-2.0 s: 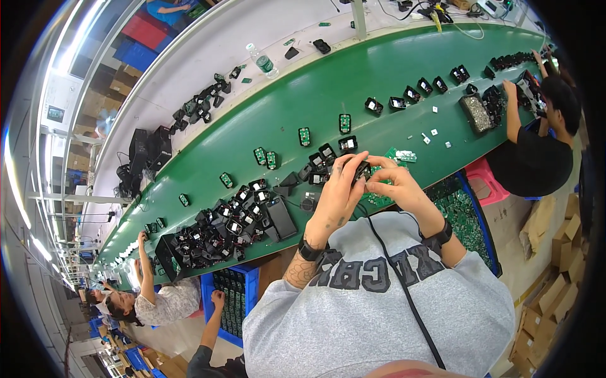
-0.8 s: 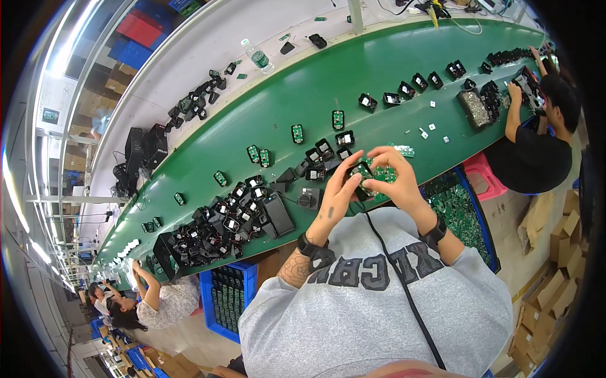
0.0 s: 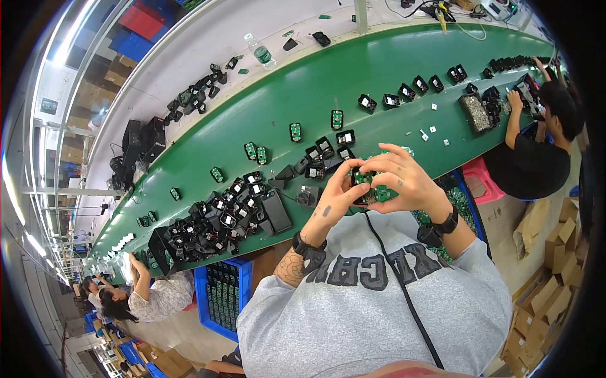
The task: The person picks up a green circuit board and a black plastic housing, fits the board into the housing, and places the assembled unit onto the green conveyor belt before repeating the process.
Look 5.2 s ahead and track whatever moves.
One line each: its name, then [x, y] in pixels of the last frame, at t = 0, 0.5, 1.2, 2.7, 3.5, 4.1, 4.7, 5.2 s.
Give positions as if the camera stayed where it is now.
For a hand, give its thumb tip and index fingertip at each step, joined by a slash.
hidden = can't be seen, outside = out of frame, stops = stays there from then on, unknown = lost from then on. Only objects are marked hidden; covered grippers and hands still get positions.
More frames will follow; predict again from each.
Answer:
black plastic housing: [360, 184] [357, 173] [363, 172] [307, 127] [295, 130] stops
green circuit board: [365, 183] [369, 175] [365, 172] [307, 126] [295, 129] stops
black plastic housing: [366, 102] [366, 102] [366, 102] [366, 102] [343, 157] [338, 157] [359, 129] [420, 134]
left hand: [368, 184]/[364, 162] [360, 185]/[360, 152] [359, 183]/[356, 146] [310, 131]/[306, 118] [347, 164]/[340, 154] [338, 170]/[337, 158] [354, 152]/[345, 132] [396, 154]/[397, 131]
right hand: [374, 201]/[377, 185] [373, 194]/[382, 171] [371, 191]/[369, 175] [368, 129]/[372, 119] [358, 165]/[356, 162] [396, 156]/[409, 150] [408, 146]/[399, 140] [421, 160]/[407, 147]

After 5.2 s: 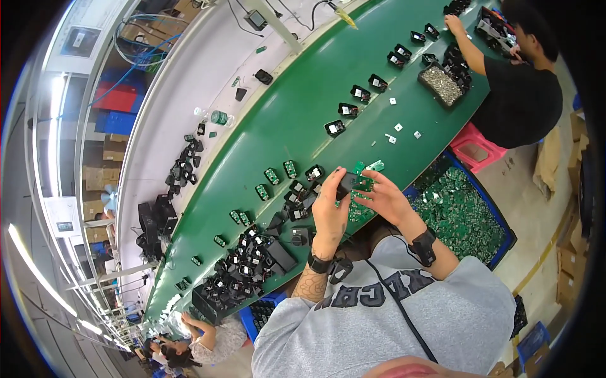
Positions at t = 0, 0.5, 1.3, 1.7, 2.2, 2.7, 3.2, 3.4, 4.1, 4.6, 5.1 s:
black plastic housing: [346, 185] [324, 195] [285, 218] [283, 214] [286, 222] [295, 222] [290, 229] [298, 227] [293, 231] [298, 226] [310, 179]
green circuit board: [363, 183] [338, 192] [291, 219] [288, 212] [296, 224] [292, 229] [288, 235] [293, 234] [294, 231] [297, 225] [310, 178]
left hand: [348, 190]/[340, 170] [334, 202]/[322, 183] [300, 223]/[279, 204] [298, 218]/[276, 199] [299, 228]/[276, 207] [302, 231]/[285, 212] [303, 234]/[288, 209] [305, 236]/[298, 209] [294, 234]/[290, 207] [306, 229]/[292, 207] [299, 231]/[289, 219]
right hand: [377, 185]/[363, 174] [347, 214]/[341, 191] [309, 219]/[305, 215] [303, 216]/[300, 213] [306, 224]/[303, 225] [311, 226]/[309, 223] [309, 239]/[296, 225] [315, 242]/[297, 230] [310, 240]/[295, 233] [301, 226]/[295, 210] [306, 178]/[306, 169]

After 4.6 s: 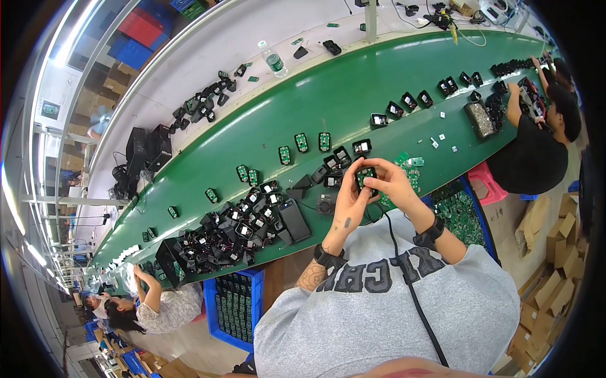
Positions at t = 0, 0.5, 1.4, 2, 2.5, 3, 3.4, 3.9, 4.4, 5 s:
black plastic housing: [366, 180] [353, 152] [333, 136] stops
green circuit board: [366, 178] [353, 151] [333, 135] stops
black plastic housing: [379, 120] [379, 120] [366, 121] [379, 168] [377, 163] [356, 185] [364, 193] [368, 189] [367, 191] [385, 206]
green circuit board: hidden hidden hidden hidden hidden [374, 167] [368, 180] stops
left hand: [370, 187]/[361, 160] [334, 197]/[321, 184] [339, 184]/[327, 165] [369, 198]/[367, 173] [357, 184]/[351, 162] [353, 184]/[344, 161] [355, 189]/[352, 163] [355, 189]/[355, 164] [356, 192]/[357, 167] [365, 192]/[364, 164]
right hand: [367, 181]/[364, 164] [348, 151]/[349, 142] [357, 139]/[363, 127] [378, 182]/[372, 186] [391, 168]/[399, 153] [391, 167]/[378, 160] [383, 176]/[366, 179] [377, 184]/[367, 188] [381, 181]/[367, 193] [377, 184]/[372, 187]

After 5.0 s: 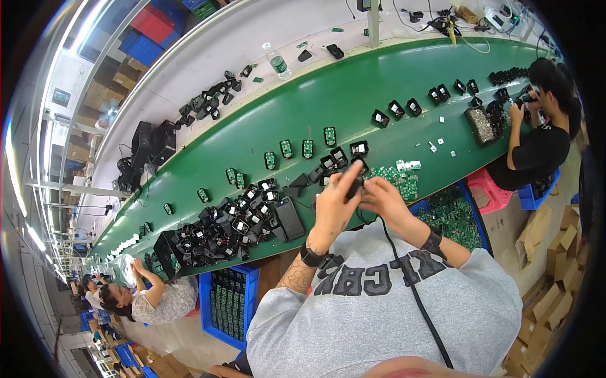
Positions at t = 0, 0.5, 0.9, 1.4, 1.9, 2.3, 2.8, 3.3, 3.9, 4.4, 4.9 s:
black plastic housing: [352, 185] [350, 181] [344, 182] [348, 185] [344, 188] [350, 185] [348, 182] [348, 180] [347, 185] [348, 181] [342, 130]
green circuit board: [356, 182] [356, 178] [352, 176] [358, 179] [356, 183] [354, 183] [358, 178] [348, 179] [347, 184] [348, 179] [342, 129]
left hand: [356, 189]/[354, 162] [361, 193]/[350, 167] [358, 188]/[344, 164] [358, 193]/[353, 166] [360, 195]/[355, 170] [364, 195]/[356, 168] [360, 192]/[353, 161] [357, 192]/[348, 161] [361, 194]/[347, 160] [359, 188]/[347, 164] [312, 216]/[306, 204]
right hand: [368, 183]/[364, 186] [368, 193]/[365, 179] [365, 187]/[359, 185] [365, 185]/[359, 189] [365, 185]/[363, 184] [370, 201]/[364, 176] [370, 200]/[364, 175] [363, 202]/[354, 185] [365, 202]/[355, 178] [355, 184]/[351, 165] [343, 128]/[346, 123]

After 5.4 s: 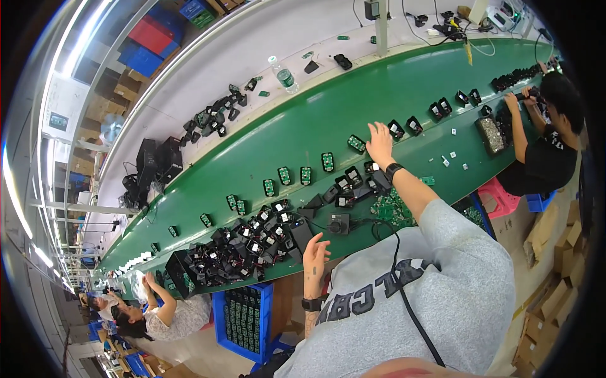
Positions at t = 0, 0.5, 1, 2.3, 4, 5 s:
black plastic housing: [370, 175] [349, 194] [379, 213] [379, 218] [374, 216] [369, 218]
green circuit board: hidden hidden hidden [392, 215] [371, 205] [373, 203]
left hand: [323, 244]/[322, 234] [344, 209]/[338, 196] [368, 219]/[362, 199] [371, 219]/[365, 194] [378, 217]/[360, 189] [375, 215]/[365, 189]
right hand: [369, 142]/[370, 126] [354, 203]/[355, 190] [391, 203]/[389, 197] [398, 209]/[393, 205] [387, 217]/[382, 210] [383, 213]/[384, 209]

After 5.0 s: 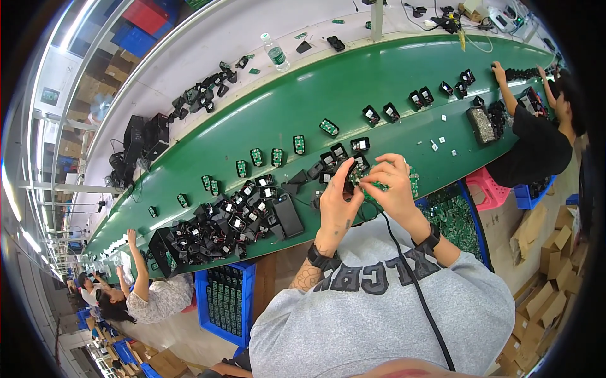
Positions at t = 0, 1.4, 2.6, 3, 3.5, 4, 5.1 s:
black plastic housing: [350, 178] [356, 183] [359, 182] [359, 187] [354, 184] [345, 178] [353, 173]
left hand: [359, 188]/[349, 160] [365, 194]/[357, 163] [366, 195]/[358, 164] [365, 197]/[362, 170] [365, 198]/[354, 164] [352, 189]/[348, 167] [363, 192]/[353, 159]
right hand: [367, 186]/[368, 182] [373, 190]/[372, 186] [374, 192]/[372, 188] [373, 192]/[372, 188] [371, 205]/[366, 186] [363, 203]/[363, 180] [365, 205]/[363, 187]

